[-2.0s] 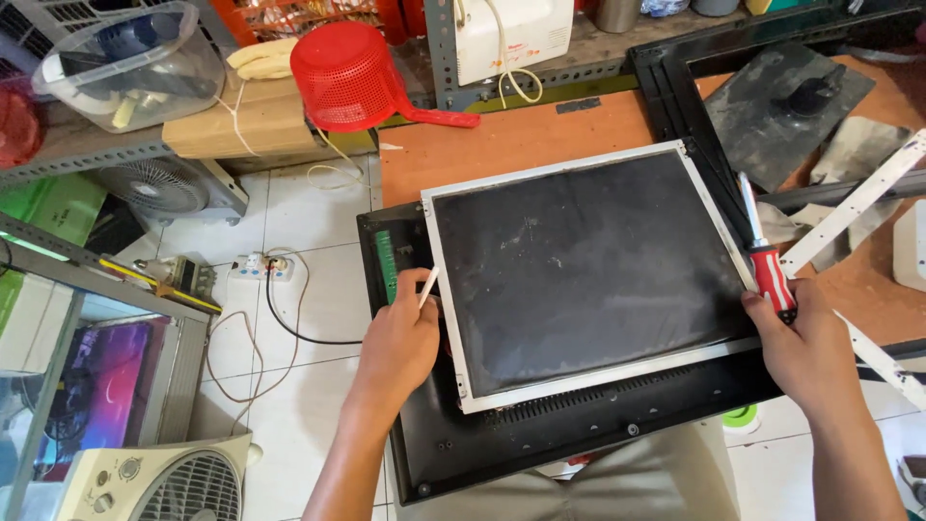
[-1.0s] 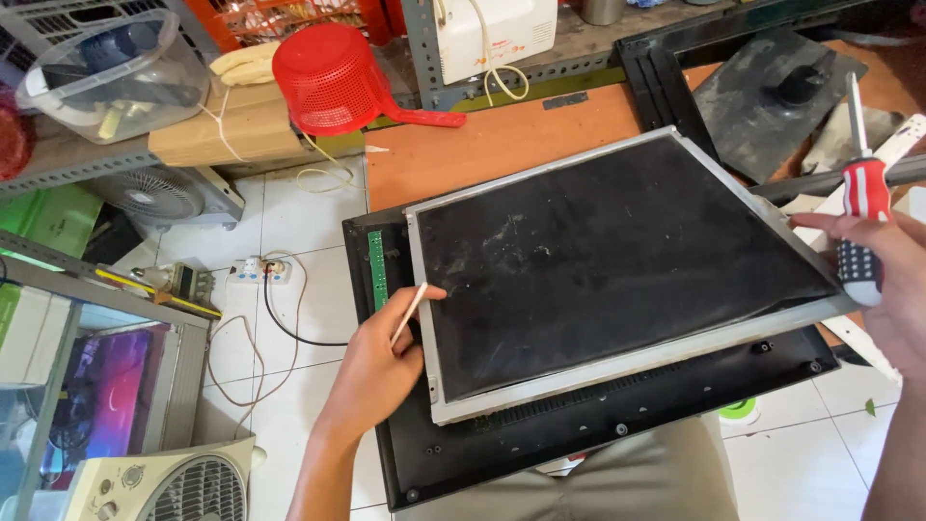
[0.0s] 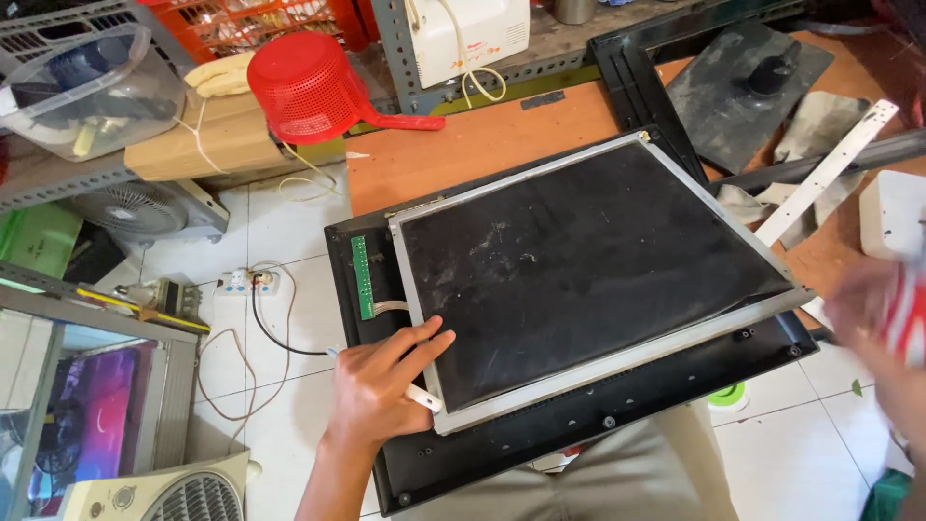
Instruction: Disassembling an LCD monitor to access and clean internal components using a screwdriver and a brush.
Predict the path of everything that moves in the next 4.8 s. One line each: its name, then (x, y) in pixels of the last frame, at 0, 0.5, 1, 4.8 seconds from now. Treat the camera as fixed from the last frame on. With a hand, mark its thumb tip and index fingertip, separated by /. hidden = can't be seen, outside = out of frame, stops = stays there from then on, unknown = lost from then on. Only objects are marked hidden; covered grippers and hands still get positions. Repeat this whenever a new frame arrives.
silver-framed LCD panel: (582, 278) (571, 273) (571, 230) (527, 97)
black monitor back casing: (572, 414) (566, 413) (628, 392) hidden
flag-patterned screwdriver: (904, 307) (657, 481) (832, 454) hidden
thin white brush: (405, 388) (398, 372) (420, 319) (417, 179)
left hand: (401, 392)/(450, 339) (404, 389)/(443, 324) (417, 333)/(453, 285) (431, 205)/(433, 158)
right hand: (817, 316)/(836, 295) (644, 444)/(664, 441) (767, 372)/(805, 425) unknown

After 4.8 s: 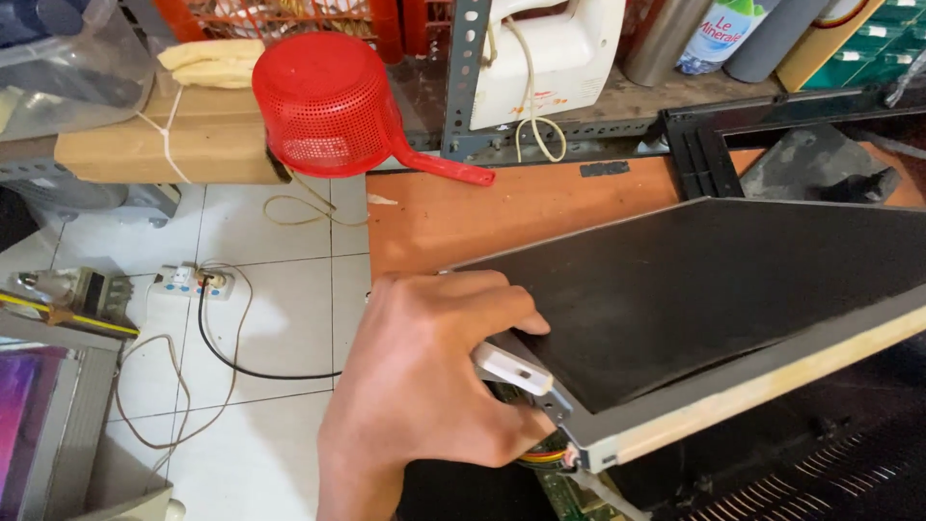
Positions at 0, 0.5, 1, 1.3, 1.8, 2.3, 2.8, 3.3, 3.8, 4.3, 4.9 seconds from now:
silver-framed LCD panel: (709, 304) (707, 271) (698, 121) (705, 70) (602, 66) (609, 42) (679, 62) (800, 188) (865, 440) (767, 457) (689, 347)
black monitor back casing: hidden hidden (604, 247) (589, 214) (570, 192) (551, 186) (589, 205) (640, 316) outside outside outside
flag-patterned screwdriver: hidden hidden hidden outside outside (713, 424) (847, 434) outside outside outside outside
thin white brush: (506, 365) (481, 304) (393, 148) (387, 109) hidden hidden hidden (413, 202) (553, 473) (540, 518) (553, 420)
left hand: (526, 412)/(535, 341) (502, 328)/(503, 331) (412, 219)/(409, 218) (392, 216)/(385, 209) (385, 225)/(381, 222) (399, 252)/(396, 250) (457, 212)/(455, 208) (479, 265)/(479, 240) (551, 500)/(637, 454) outside/(624, 501) (570, 435)/(609, 398)

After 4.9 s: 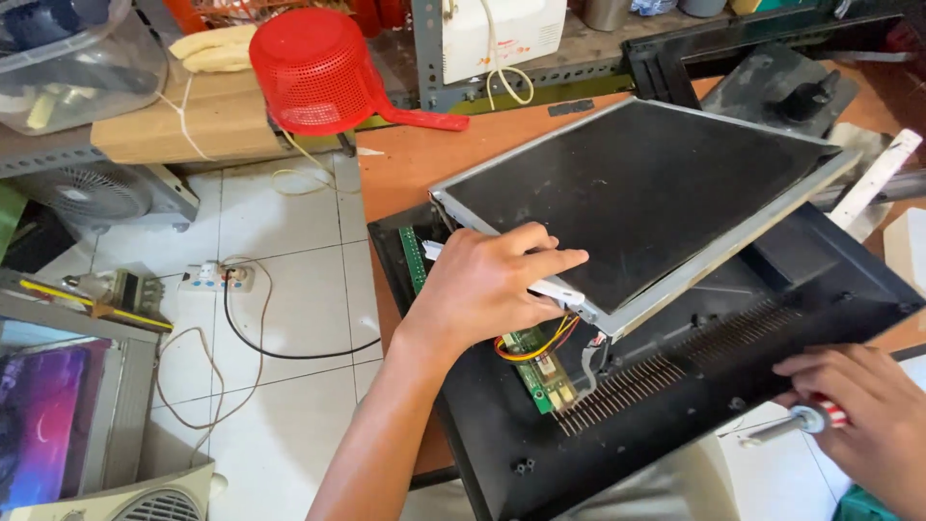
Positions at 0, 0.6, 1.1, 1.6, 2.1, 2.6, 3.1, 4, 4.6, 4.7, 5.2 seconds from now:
silver-framed LCD panel: (639, 203) (611, 204) (607, 208) (603, 208) (611, 206) (613, 204) (614, 202) (613, 199) (618, 197) stops
black monitor back casing: (651, 369) (541, 413) stops
flag-patterned screwdriver: (810, 418) (765, 482) (666, 424) (598, 373) (586, 378) (554, 358) (549, 362) (536, 358) (528, 347) (535, 357) (541, 341)
thin white brush: (535, 285) (541, 308) (539, 311) (540, 313) (543, 313) (540, 317) (542, 314) (434, 263) stops
left hand: (551, 299)/(578, 256) (552, 325)/(565, 274) (550, 329)/(560, 276) (538, 313)/(558, 275) (540, 317)/(562, 274) (540, 310)/(563, 274) (527, 295)/(558, 273) (530, 296)/(558, 274) (527, 298)/(544, 270) (529, 291)/(548, 275) (532, 297)/(559, 277)
right hand: (774, 399)/(798, 398) (734, 474)/(772, 470) (664, 467)/(703, 400) (598, 415)/(614, 336) (581, 423)/(590, 340) (536, 407)/(564, 330) (632, 384)/(553, 346) (575, 388)/(511, 338) (527, 345)/(523, 322) (602, 385)/(525, 329) (544, 315)/(584, 305)

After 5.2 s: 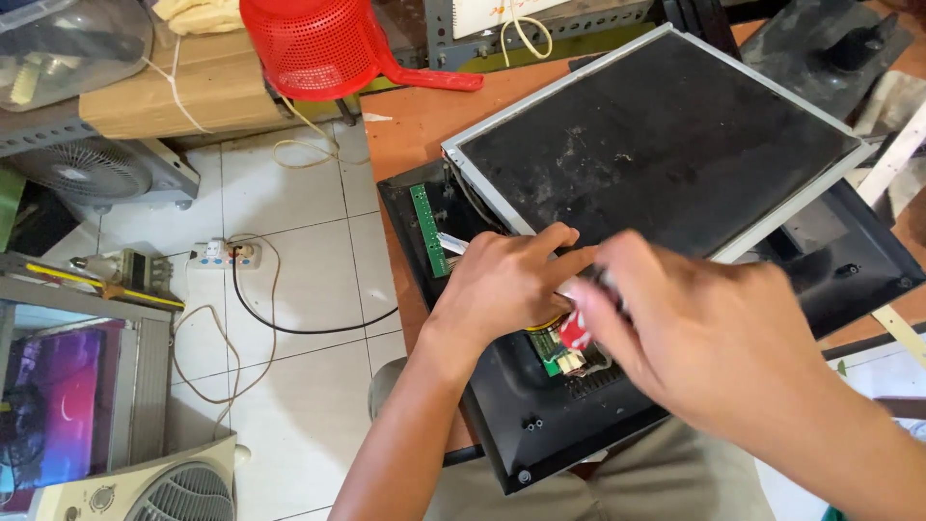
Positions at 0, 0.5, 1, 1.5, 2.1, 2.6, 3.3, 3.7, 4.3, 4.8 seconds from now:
flag-patterned screwdriver: (579, 327) (598, 342) (602, 335) (583, 339) (583, 325) (580, 309) (585, 324) (590, 314) (613, 310) (604, 315)
thin white brush: (453, 245) (558, 285) (562, 286) (562, 287) (452, 243) (453, 240) (451, 241) (452, 241) (558, 286) (558, 287)
left hand: (559, 275)/(589, 254) (560, 278)/(588, 250) (550, 284)/(587, 251) (550, 283)/(583, 251) (545, 277)/(573, 257) (555, 271)/(584, 252) (541, 271)/(583, 251) (535, 273)/(577, 257) (556, 287)/(588, 249) (549, 279)/(589, 249)
right hand: (583, 299)/(627, 286) (673, 372)/(592, 317) (614, 367)/(602, 303) (568, 345)/(593, 257) (586, 350)/(588, 313) (575, 340)/(590, 296) (557, 361)/(582, 310) (594, 336)/(583, 284) (625, 335)/(623, 267) (614, 349)/(622, 288)

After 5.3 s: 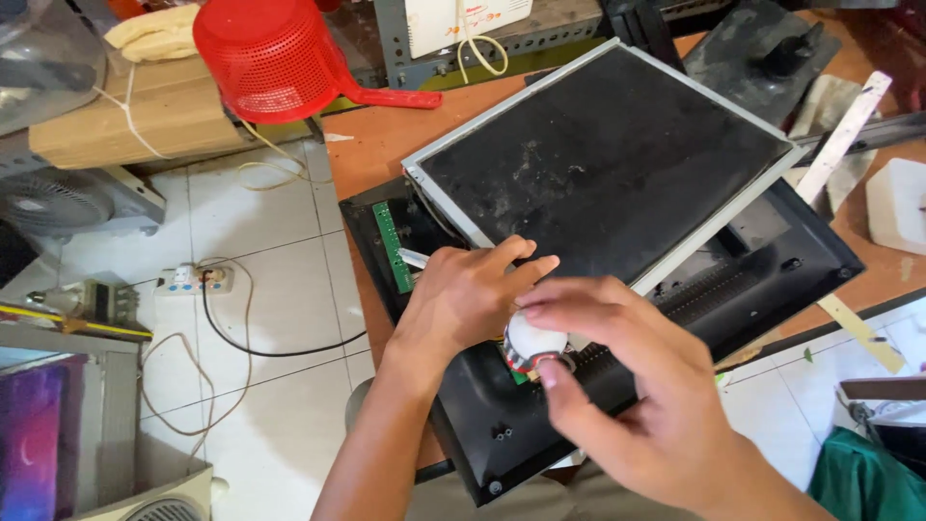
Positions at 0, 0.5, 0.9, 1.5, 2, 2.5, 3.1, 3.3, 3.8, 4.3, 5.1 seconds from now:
flag-patterned screwdriver: (532, 340) (526, 330) (531, 308) (552, 310) (595, 303) (573, 342) (555, 320) (551, 321) (565, 322) (574, 314) (901, 280)
thin white brush: (414, 259) (414, 259) (412, 255) (412, 257) (507, 290) (407, 257) (413, 257) (411, 259) (410, 259) (409, 258) (500, 296)
left hand: (504, 277)/(545, 261) (511, 281)/(534, 266) (515, 282)/(508, 277) (522, 275)/(507, 278) (516, 282)/(546, 255) (514, 281)/(530, 266) (525, 285)/(512, 281) (530, 298)/(528, 270) (485, 285)/(508, 277) (513, 281)/(515, 277) (513, 302)/(547, 266)
right hand: (534, 370)/(529, 316) (498, 363)/(514, 301) (520, 323)/(522, 269) (540, 326)/(537, 272) (616, 316)/(613, 255) (565, 381)/(548, 322) (545, 338)/(543, 289) (532, 348)/(545, 294) (545, 346)/(545, 285) (585, 320)/(573, 255) unknown

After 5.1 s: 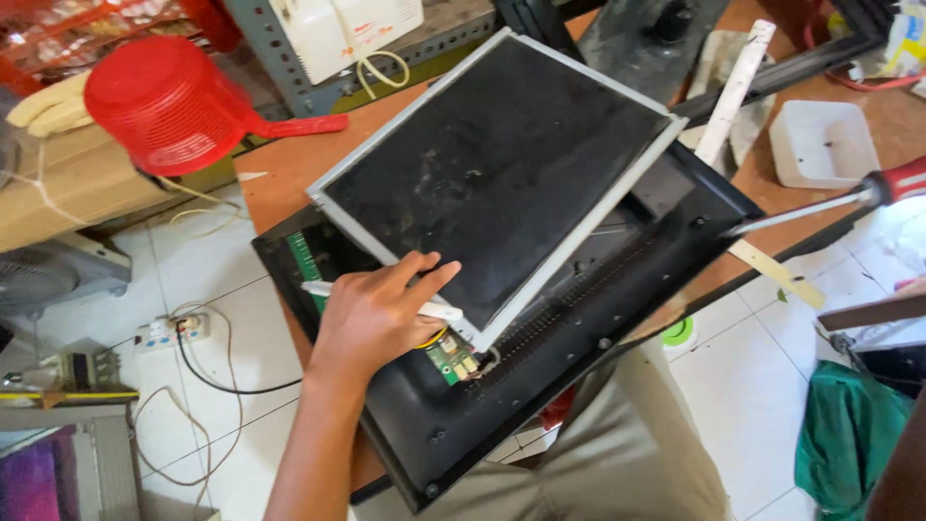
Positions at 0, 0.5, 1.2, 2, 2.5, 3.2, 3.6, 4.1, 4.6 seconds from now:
flag-patterned screwdriver: (763, 230) (891, 195) (866, 219) (802, 289) (786, 296) (826, 167) (620, 296) (654, 382) (684, 388)
thin white brush: (420, 307) (386, 309) (689, 231) (659, 254) (657, 263) (397, 368) (427, 348) (405, 321) (417, 309)
left hand: (437, 309)/(457, 271) (412, 320)/(447, 275) (754, 251)/(729, 217) (743, 272)/(720, 251) (715, 282)/(710, 268) (499, 377)/(454, 320) (496, 342)/(477, 315) (473, 303)/(447, 328) (498, 315)/(457, 316)

